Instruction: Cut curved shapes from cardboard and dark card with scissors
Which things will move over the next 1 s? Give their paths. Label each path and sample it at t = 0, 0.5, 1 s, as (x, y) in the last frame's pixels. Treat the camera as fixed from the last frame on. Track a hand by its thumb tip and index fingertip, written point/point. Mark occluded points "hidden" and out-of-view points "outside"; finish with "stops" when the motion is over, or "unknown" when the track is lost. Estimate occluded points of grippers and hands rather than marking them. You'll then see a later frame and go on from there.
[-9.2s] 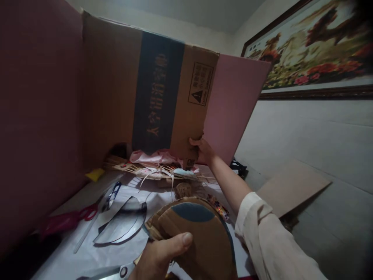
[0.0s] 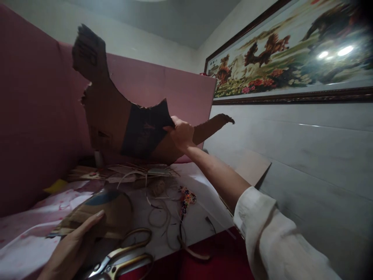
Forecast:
large cardboard sheet with blue stripe: (143, 132) (132, 136) hidden
right hand: (164, 123)/(168, 122) (147, 126)/(150, 122) unknown

